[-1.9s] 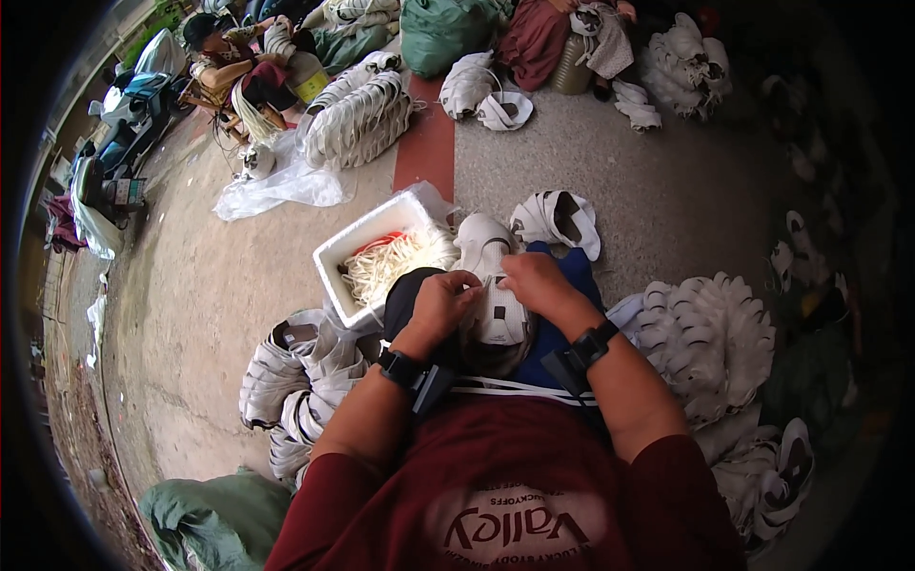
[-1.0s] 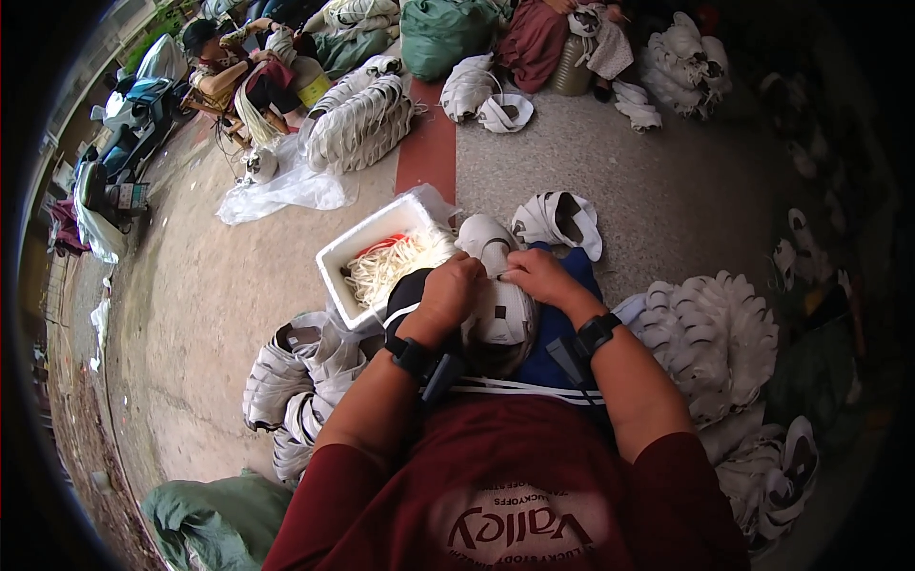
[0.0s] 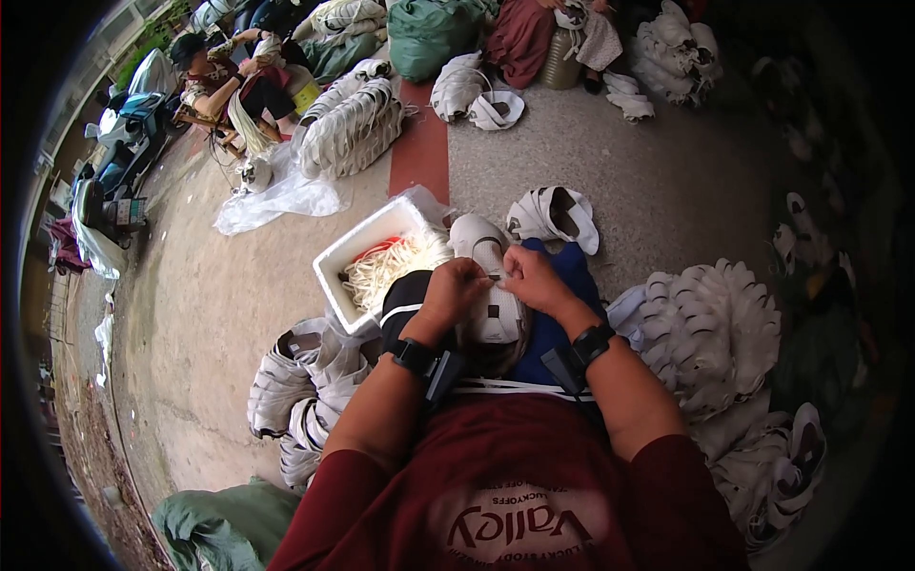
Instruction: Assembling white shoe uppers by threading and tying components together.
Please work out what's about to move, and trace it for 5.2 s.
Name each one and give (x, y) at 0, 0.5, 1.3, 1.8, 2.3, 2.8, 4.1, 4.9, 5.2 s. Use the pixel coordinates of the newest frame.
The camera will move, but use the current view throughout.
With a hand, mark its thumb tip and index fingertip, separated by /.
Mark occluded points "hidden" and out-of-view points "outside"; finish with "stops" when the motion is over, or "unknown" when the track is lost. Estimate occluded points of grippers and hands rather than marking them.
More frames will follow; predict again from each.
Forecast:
white shoe upper: (488, 283) (489, 286) (486, 301) (484, 305) (484, 305) (484, 305) (492, 296) (496, 281) (498, 284)
left hand: (486, 285)/(477, 282) (489, 281)/(480, 277) (422, 294)/(417, 292) (339, 296)/(339, 295) (259, 333)/(260, 334) (232, 400)/(230, 402) (487, 302)/(479, 302) (505, 296)/(504, 292) (497, 302)/(498, 297)
right hand: (501, 286)/(512, 272) (510, 276)/(515, 270) (516, 268)/(516, 266) (659, 243)/(660, 245) (834, 333)/(836, 331) (697, 314)/(701, 314) (503, 278)/(512, 280) (511, 286)/(506, 283) (513, 289)/(508, 285)

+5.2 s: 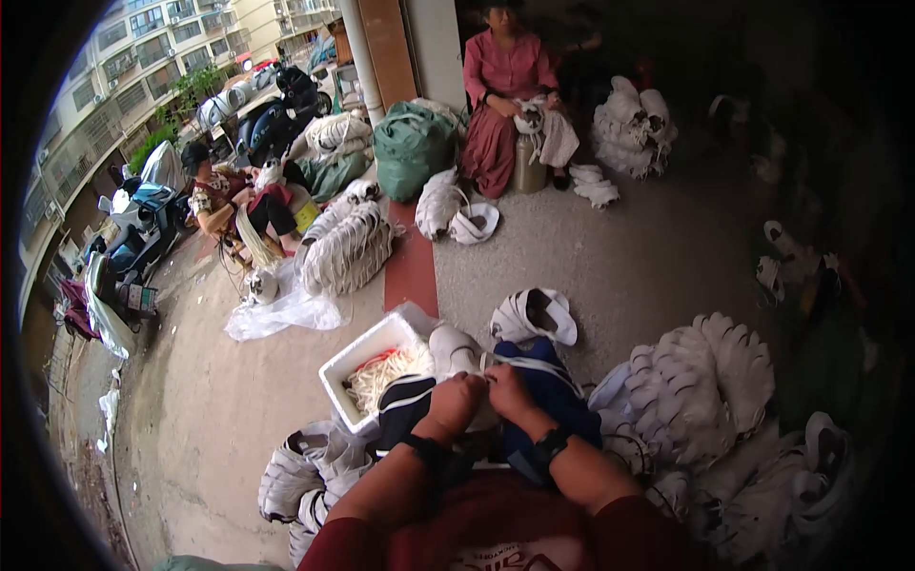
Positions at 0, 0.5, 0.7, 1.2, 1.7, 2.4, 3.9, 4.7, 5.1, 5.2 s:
flat white shoelace: (483, 371) (480, 375) (472, 376) (460, 377) (467, 367) (465, 361) (479, 376) (473, 376) (466, 392) (469, 395)
left hand: (477, 394)/(478, 389) (476, 398)/(471, 397) (461, 398)/(460, 405) (456, 380)/(456, 386) (468, 374)/(461, 376) (475, 388)/(473, 382) (467, 387)/(461, 384) (484, 455)/(487, 454) (455, 397)/(453, 392) (462, 399)/(459, 398)
right hand: (491, 382)/(486, 379) (498, 376)/(495, 372) (496, 381)/(493, 375) (476, 386)/(470, 378) (477, 381)/(471, 366) (474, 376)/(474, 374) (515, 362)/(515, 381) (497, 385)/(491, 384) (474, 397)/(470, 405) (475, 400)/(473, 410)

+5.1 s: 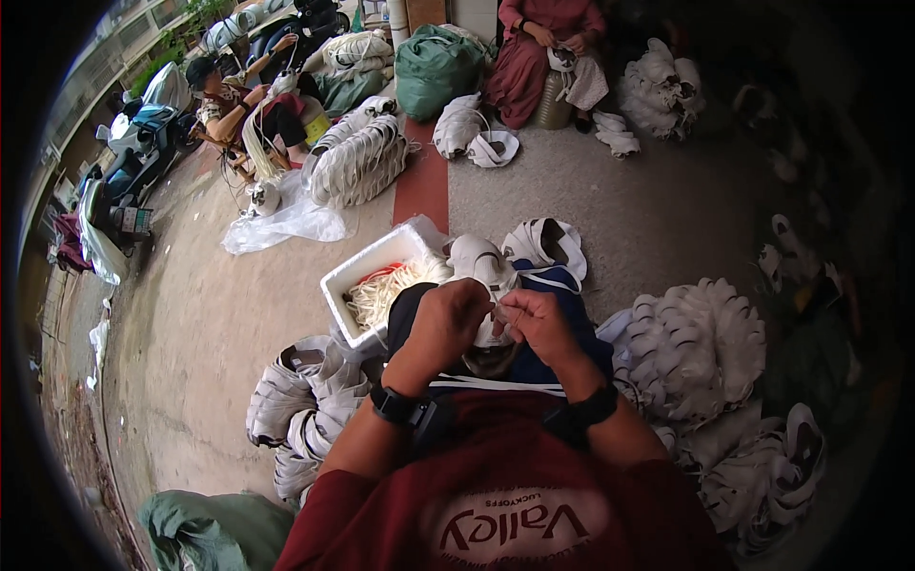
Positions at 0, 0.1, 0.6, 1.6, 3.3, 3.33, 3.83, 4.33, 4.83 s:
flat white shoelace: (495, 301) (496, 305) (496, 311) (475, 287) (554, 319) (545, 319) (503, 289) (504, 288) (488, 302)
left hand: (484, 305)/(482, 299) (488, 309)/(485, 308) (492, 315)/(488, 309) (489, 345)/(497, 332) (485, 304)/(490, 284) (491, 313)/(497, 292) (511, 337)/(506, 331) (511, 341)/(512, 334) (514, 338)/(515, 334)
right hand: (502, 308)/(497, 316) (502, 311)/(499, 321) (500, 327)/(504, 334) (602, 187)/(585, 198) (708, 192)/(638, 216) (639, 201)/(575, 219) (523, 290)/(529, 275) (519, 276)/(515, 272) (485, 281)/(504, 286)

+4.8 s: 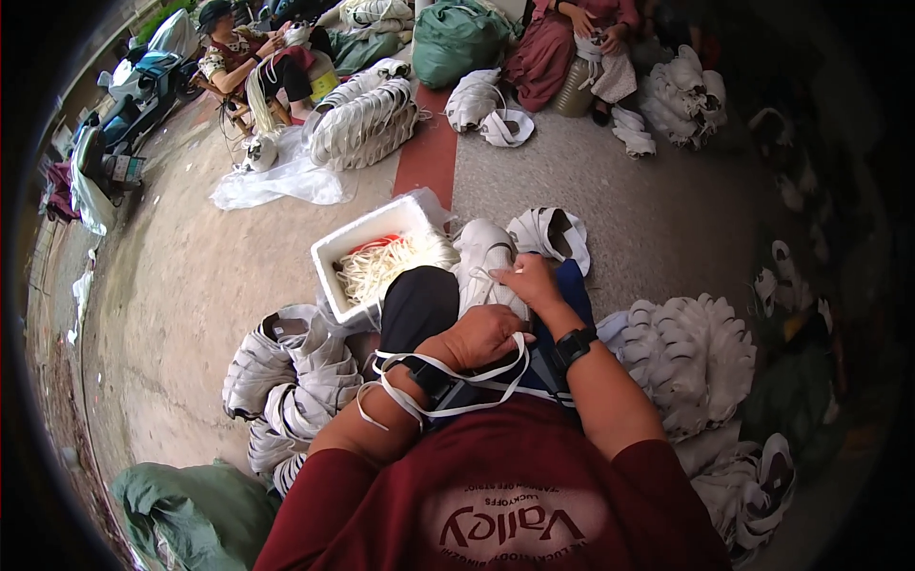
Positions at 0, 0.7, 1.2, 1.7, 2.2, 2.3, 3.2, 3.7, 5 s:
flat white shoelace: (496, 295) (508, 304) (511, 320) (518, 314) (499, 288) (496, 287) (497, 288) stops
left hand: (523, 340)/(523, 334) (544, 393)/(525, 392) (553, 392)/(532, 390) (530, 379)/(515, 382) (310, 334)/(316, 344) (332, 346)/(334, 352) (472, 303)/(472, 295) (377, 304)/(378, 303) (469, 309)/(464, 314)
right hand: (494, 272)/(512, 278) (514, 275)/(523, 283) (508, 306)/(510, 290) (518, 287)/(514, 291) (635, 326)/(637, 327) (617, 340)/(618, 318) (543, 298)/(533, 287) (635, 310)/(635, 308) (529, 290)/(535, 293)

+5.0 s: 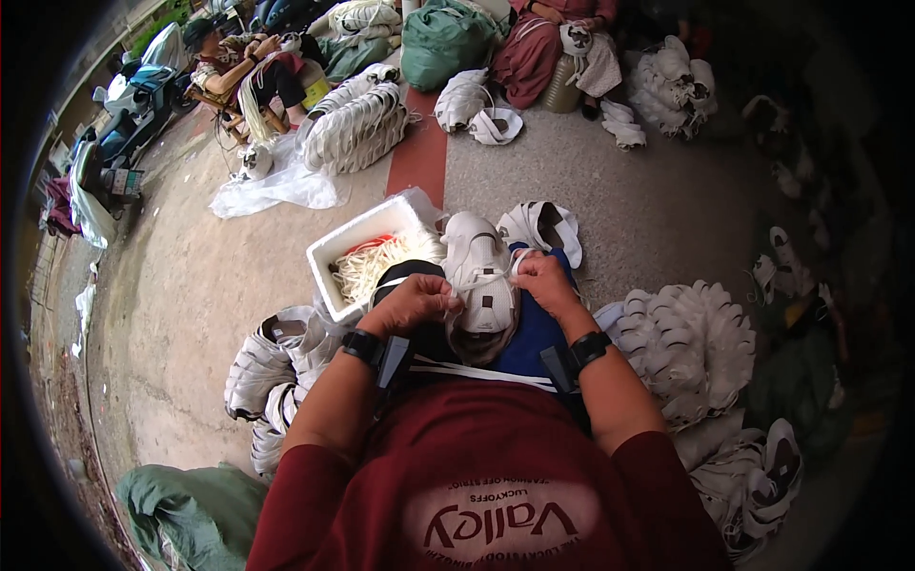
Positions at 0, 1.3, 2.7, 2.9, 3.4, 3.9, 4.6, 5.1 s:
flat white shoelace: (488, 277) (500, 274) (473, 274) (475, 273) (477, 274) (472, 276) (500, 275) (505, 270)
left hand: (454, 300)/(450, 305) (499, 291)/(494, 292) (466, 271)/(465, 270) (464, 273)/(463, 270) (471, 277)/(462, 280) (467, 285)/(465, 283) (490, 307)/(483, 297) (487, 298)/(478, 293)
right hand: (514, 280)/(521, 283) (512, 289)/(509, 287) (484, 296)/(482, 279) (484, 295)/(482, 277) (490, 285)/(483, 275) (478, 290)/(480, 281) (558, 262)/(552, 267) (553, 264)/(546, 275)

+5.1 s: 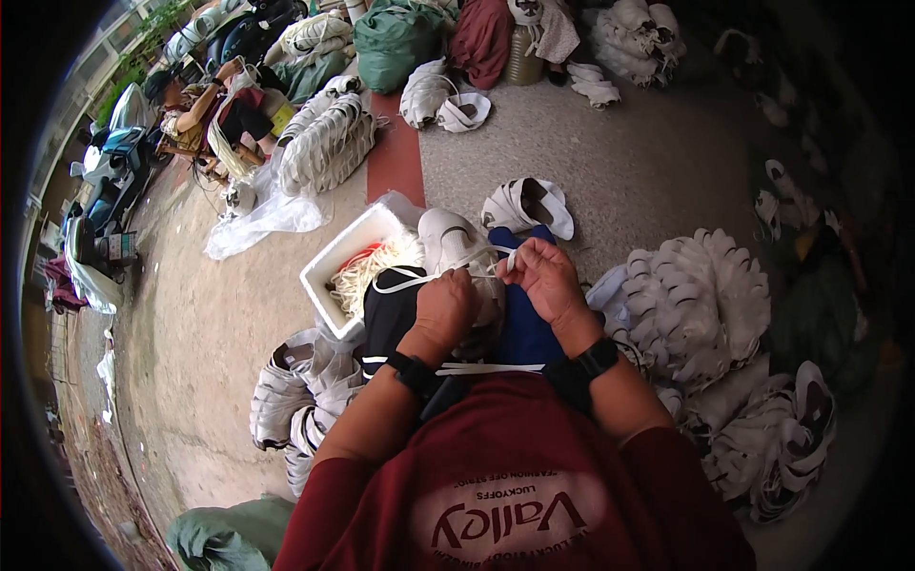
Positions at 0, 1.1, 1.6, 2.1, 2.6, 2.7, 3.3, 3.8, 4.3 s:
flat white shoelace: (482, 261) (471, 273) (467, 272) (467, 272) (467, 272) (467, 273) (473, 275) (482, 274) (479, 280)
left hand: (472, 292)/(462, 288) (441, 296)/(434, 281) (446, 280)/(445, 274) (441, 269)/(441, 271) (439, 271)/(439, 273) (438, 272)/(437, 270) (445, 279)/(445, 287) (452, 273)/(444, 281) (441, 303)/(424, 287)
right hand: (527, 246)/(521, 259) (505, 275)/(507, 265) (485, 263)/(488, 272) (490, 259)/(496, 271) (488, 259)/(495, 271) (489, 259)/(495, 270) (490, 263)/(497, 275) (520, 258)/(527, 255) (547, 288)/(555, 265)

